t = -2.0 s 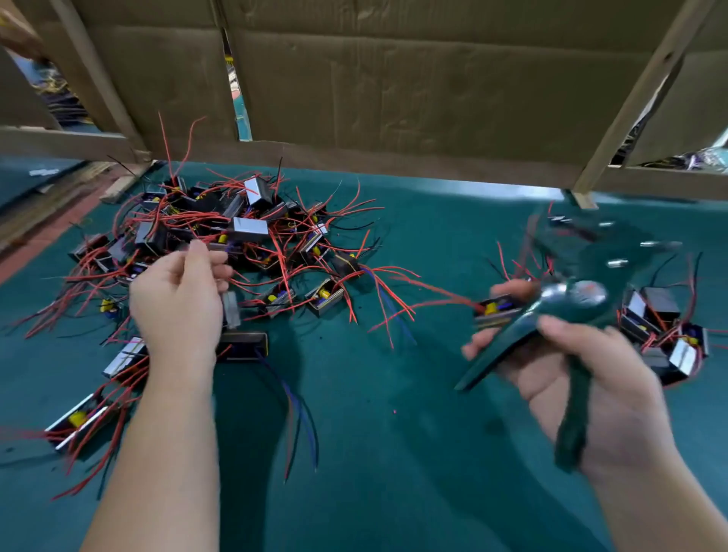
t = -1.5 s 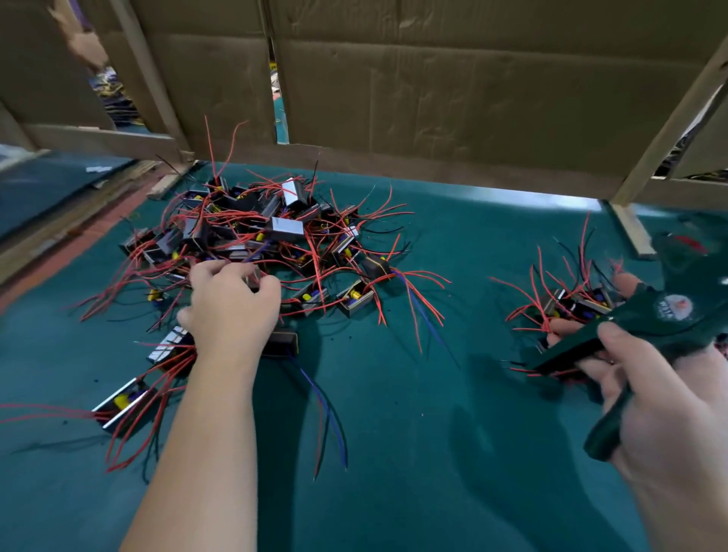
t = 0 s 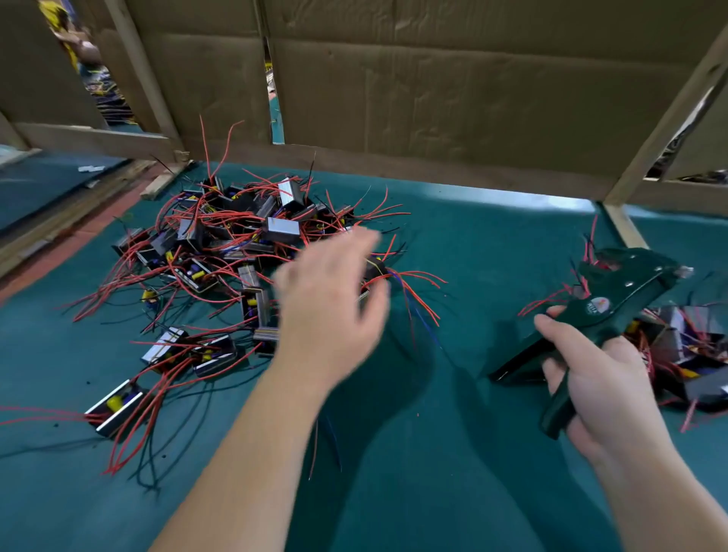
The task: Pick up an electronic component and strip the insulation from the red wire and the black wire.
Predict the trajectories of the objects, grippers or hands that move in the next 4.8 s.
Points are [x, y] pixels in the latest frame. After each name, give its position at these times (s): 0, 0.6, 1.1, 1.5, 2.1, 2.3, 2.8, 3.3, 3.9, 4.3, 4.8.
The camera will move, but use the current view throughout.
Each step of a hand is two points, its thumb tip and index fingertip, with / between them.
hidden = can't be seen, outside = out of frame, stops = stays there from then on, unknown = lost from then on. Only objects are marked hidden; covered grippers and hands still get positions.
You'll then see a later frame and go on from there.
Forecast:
green wire stripper: [594, 313] [551, 322] [553, 326] [568, 323] [599, 319] [574, 323] [539, 328] [503, 353] [505, 370] [493, 371] [484, 369]
black wired electronic component: [282, 230] [282, 230] [290, 209] [326, 178] [415, 321] [403, 325] [358, 297] [360, 298] [355, 304] [352, 308] [348, 305]
left hand: [382, 279]/[373, 231] [299, 250]/[297, 269] [301, 211]/[283, 210] [308, 165]/[344, 168] [425, 293]/[439, 321] [436, 355]/[447, 338] [422, 291]/[419, 294] [430, 287]/[434, 283] [422, 312]/[425, 313] [417, 315]/[419, 317] [411, 293]/[402, 312]
right hand: [533, 317]/[541, 321] [516, 345]/[494, 328] [512, 347]/[493, 333] [527, 344]/[500, 329] [555, 362]/[503, 304] [552, 366]/[480, 314] [510, 338]/[471, 331] [498, 379]/[429, 377] [484, 384]/[449, 404] [469, 391]/[444, 410] [450, 371]/[444, 415]

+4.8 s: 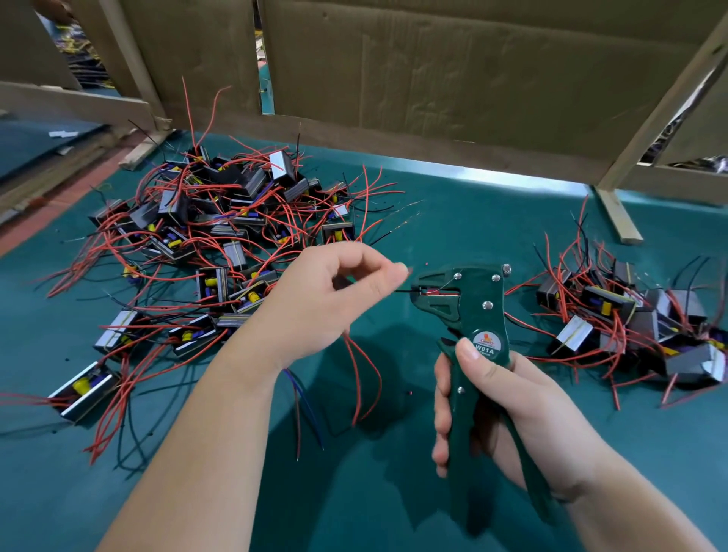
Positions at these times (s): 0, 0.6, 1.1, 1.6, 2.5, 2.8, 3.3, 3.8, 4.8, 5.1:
green wire stripper: [481, 347] [498, 325] [516, 319] [490, 339] [489, 348] [491, 350] [488, 351] [524, 315] [469, 330] [476, 329]
black wired electronic component: [342, 282] [348, 268] [367, 280] [351, 279] [355, 287] [355, 287] [352, 290] [356, 288] [408, 324] [401, 311]
left hand: [408, 271]/[398, 290] [402, 274]/[406, 254] [423, 283]/[427, 286] [404, 275]/[411, 280] [410, 290]/[415, 293] [409, 293]/[411, 295] [409, 293]/[411, 296] [386, 274]/[393, 298] [422, 249]/[427, 279] [387, 234]/[407, 271]
right hand: [447, 349]/[439, 393] [486, 340]/[443, 344] [497, 341]/[434, 316] [476, 377]/[409, 363] [467, 374]/[429, 386] [466, 371]/[434, 391] [462, 374]/[436, 395] [504, 313]/[460, 329] [445, 371]/[404, 354] [472, 374]/[396, 356]

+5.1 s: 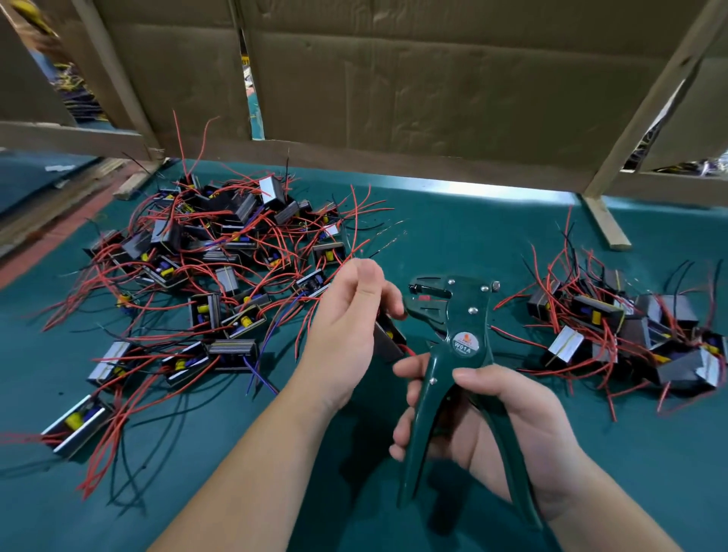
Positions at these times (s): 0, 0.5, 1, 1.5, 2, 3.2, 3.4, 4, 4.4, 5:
green wire stripper: [461, 347] [513, 333] [605, 306] [583, 312] [580, 312] [552, 335] [516, 351] [486, 362] [485, 363] [494, 341]
black wired electronic component: [389, 331] [437, 338] [550, 302] hidden hidden hidden hidden hidden hidden hidden
black wired electronic component: hidden hidden hidden hidden [332, 331] [352, 363] [362, 364] [361, 364] [356, 366] [349, 349]
left hand: [372, 256]/[393, 291] [167, 237]/[198, 242] [265, 282]/[243, 256] [272, 242]/[267, 248] [258, 244]/[247, 245] [365, 274]/[367, 292] [396, 275]/[400, 288] [413, 295]/[417, 306] [403, 291]/[409, 311] [394, 285]/[393, 292]
right hand: [456, 395]/[385, 377] [488, 385]/[447, 358] [556, 322]/[555, 298] [543, 332]/[524, 308] [543, 334]/[523, 310] [510, 371]/[494, 296] [472, 396]/[450, 346] [467, 393]/[428, 397] [463, 376]/[438, 411] [501, 373]/[439, 365]

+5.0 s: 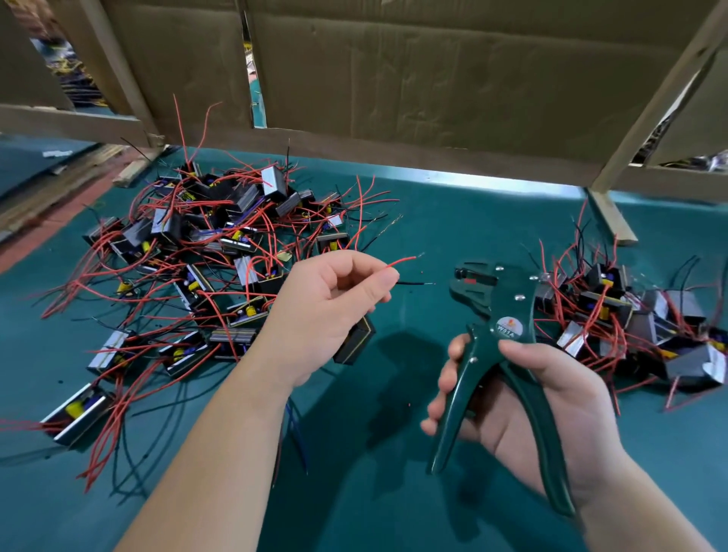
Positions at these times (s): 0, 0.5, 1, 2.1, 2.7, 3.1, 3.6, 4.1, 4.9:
green wire stripper: [504, 333] [480, 353] [483, 359] [474, 344] [630, 296] [628, 301] [601, 308] [580, 310] [513, 325]
black wired electronic component: [355, 340] [360, 344] [360, 342] [394, 349] [607, 264] [595, 271] stops
black wired electronic component: hidden hidden hidden hidden hidden [210, 247] [281, 246] [327, 256] [321, 265]
left hand: [401, 276]/[399, 283] [410, 282]/[409, 279] [412, 287]/[417, 283] [379, 269]/[402, 267] [200, 268]/[171, 239] [225, 245]/[202, 209] [258, 191]/[271, 236] [310, 224]/[334, 248] [373, 259]/[378, 253]
right hand: [513, 366]/[446, 357] [474, 392]/[415, 381] [463, 395]/[422, 397] [467, 384]/[401, 360] [591, 302]/[567, 268] [581, 314]/[568, 271] [573, 336]/[519, 282] [562, 331]/[506, 287] [519, 358]/[429, 322]

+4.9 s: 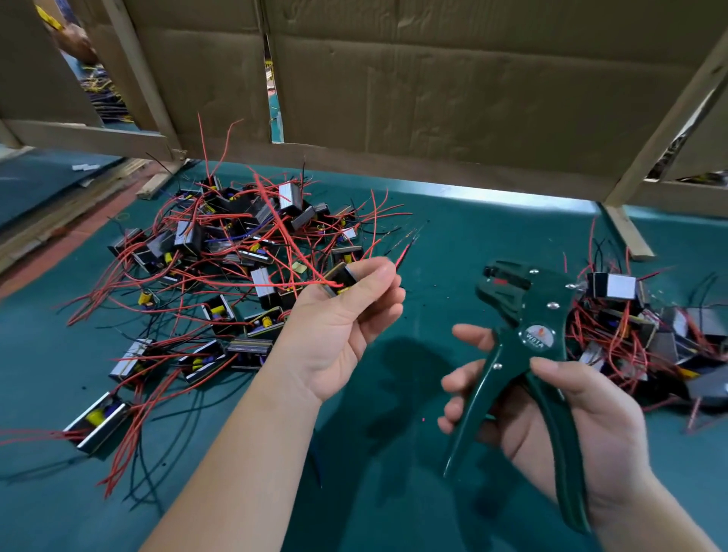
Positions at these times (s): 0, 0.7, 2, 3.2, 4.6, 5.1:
green wire stripper: [531, 343] [532, 344] [496, 382] [498, 364] [490, 382] [493, 385]
black wired electronic component: [339, 279] [360, 293] [355, 301] [368, 315] [354, 304] [353, 305]
left hand: [391, 274]/[395, 268] [415, 297]/[424, 292] [403, 338]/[401, 332] [426, 338]/[402, 346] [402, 331]/[399, 329] [400, 331]/[400, 332]
right hand: [539, 377]/[445, 337] [538, 376]/[439, 342] [488, 419]/[423, 408] [503, 355]/[452, 395] [485, 405]/[436, 421] [481, 409]/[442, 428]

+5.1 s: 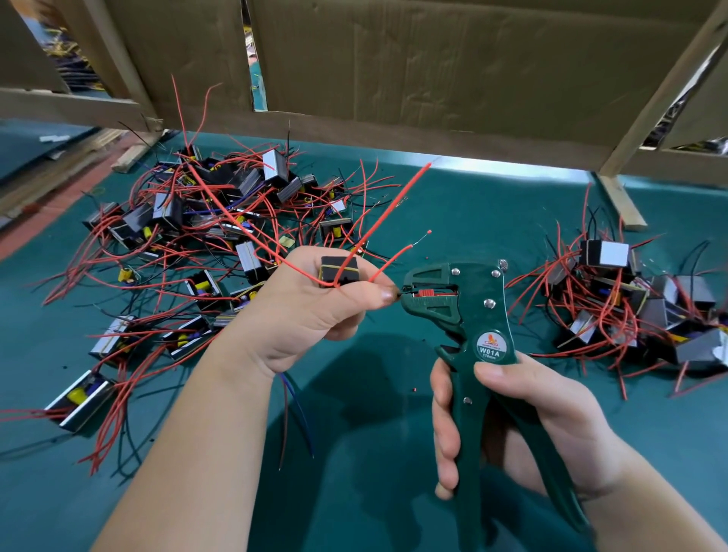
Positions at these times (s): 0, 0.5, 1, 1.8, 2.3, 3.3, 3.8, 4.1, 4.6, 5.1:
green wire stripper: [486, 351] [488, 350] [485, 337] [545, 310] [598, 284] [640, 280] [683, 282] [694, 283] [620, 287] [588, 282]
black wired electronic component: [339, 270] [340, 270] [351, 273] [378, 279] [361, 276] [560, 262] [560, 262] [560, 262] hidden hidden
black wired electronic component: [204, 288] [204, 288] [204, 288] [204, 288] [204, 288] hidden hidden [201, 253] [182, 232] [190, 239]
left hand: [391, 300]/[391, 302] [395, 307]/[394, 301] [409, 296]/[377, 296] [426, 277]/[411, 298] [415, 276]/[388, 293] [219, 265]/[193, 231] [217, 273]/[208, 264] [202, 231]/[205, 232] [188, 200]/[186, 195] [197, 208]/[200, 199]
right hand: [473, 374]/[433, 395] [482, 377]/[435, 394] [452, 343]/[444, 388] [531, 338]/[449, 287] [568, 301]/[512, 253] [591, 300]/[577, 283] outside outside [584, 313]/[540, 253] [551, 290]/[538, 268]

